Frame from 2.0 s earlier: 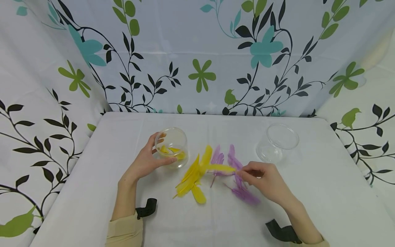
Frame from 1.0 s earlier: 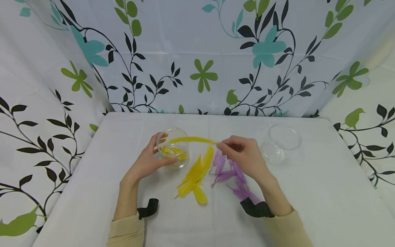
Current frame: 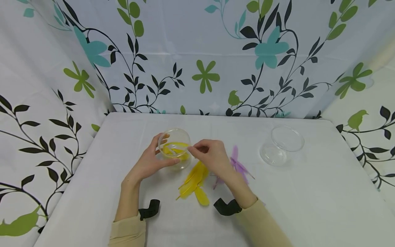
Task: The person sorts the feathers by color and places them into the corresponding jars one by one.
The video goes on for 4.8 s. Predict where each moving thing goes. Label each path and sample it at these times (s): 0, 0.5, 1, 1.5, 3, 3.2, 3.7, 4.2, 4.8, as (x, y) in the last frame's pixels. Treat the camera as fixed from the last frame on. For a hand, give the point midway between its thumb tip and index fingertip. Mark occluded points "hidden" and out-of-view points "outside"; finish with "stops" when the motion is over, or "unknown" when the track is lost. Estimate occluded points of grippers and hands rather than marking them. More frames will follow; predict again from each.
yellow feather: (189, 188) (189, 188) (189, 188) (189, 188) hidden (199, 187) (200, 186) (194, 172) (192, 139)
right hand: (187, 150) (184, 150) (184, 152) (192, 164) (175, 197) (175, 192) (189, 171) (202, 155) (210, 132)

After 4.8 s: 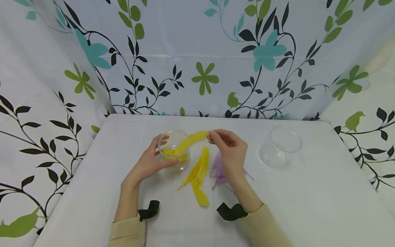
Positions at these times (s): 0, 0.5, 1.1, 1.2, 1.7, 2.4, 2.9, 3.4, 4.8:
yellow feather: (191, 140) (180, 146) (176, 150) stops
yellow feather: (204, 163) (204, 163) (204, 163) (204, 163) (204, 163) (204, 163) (204, 163) (202, 162) (200, 138)
right hand: (209, 132) (191, 138) (180, 146) (181, 146) (192, 148) (196, 174) (196, 187) (197, 187) (210, 146)

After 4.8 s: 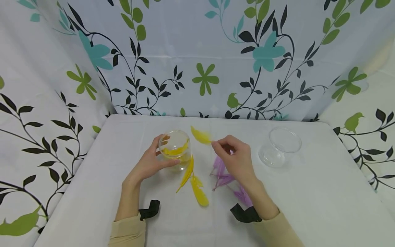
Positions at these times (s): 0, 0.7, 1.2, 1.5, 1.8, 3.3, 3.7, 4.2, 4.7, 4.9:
yellow feather: (201, 137) (177, 147) (175, 151) (177, 150) (177, 150) hidden hidden hidden hidden hidden
yellow feather: (199, 192) (199, 192) (199, 192) (199, 192) (199, 192) (206, 194) (200, 189) (196, 171) (198, 150) (198, 144)
right hand: (210, 146) (185, 150) (181, 154) (188, 163) (191, 173) (192, 178) (190, 171) (198, 157) (211, 143) (212, 140)

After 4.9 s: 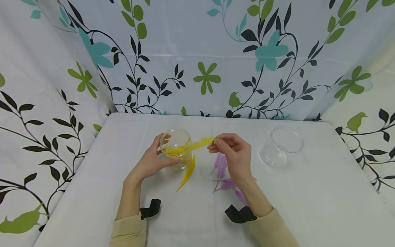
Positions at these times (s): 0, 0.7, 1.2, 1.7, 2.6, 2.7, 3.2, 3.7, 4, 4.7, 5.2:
yellow feather: (199, 144) (182, 144) (178, 150) (177, 149) hidden hidden hidden hidden hidden hidden hidden
yellow feather: (189, 174) (189, 174) (189, 174) (189, 174) (191, 168) (191, 167) (189, 168) (192, 170) (194, 170) (204, 141) (190, 142)
right hand: (213, 140) (193, 142) (185, 149) (190, 153) (174, 189) (174, 190) (179, 192) (192, 186) (196, 186) (209, 156) (202, 151)

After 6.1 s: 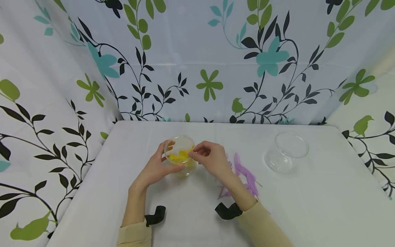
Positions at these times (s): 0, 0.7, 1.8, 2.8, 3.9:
purple feather: (223, 164) (223, 164) (223, 164) (223, 164) (231, 162)
clear round jar: (286, 152) (286, 152) (287, 150) (279, 153) (278, 153)
right hand: (188, 153) (213, 158) (288, 143) (279, 147) (278, 148)

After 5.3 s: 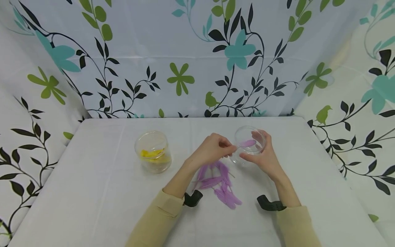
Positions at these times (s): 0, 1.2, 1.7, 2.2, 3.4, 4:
purple feather: (202, 168) (202, 168) (202, 168) (203, 169) (224, 146) (242, 139)
left hand: (232, 151) (198, 166) (187, 179) (187, 185) (203, 156) (225, 146)

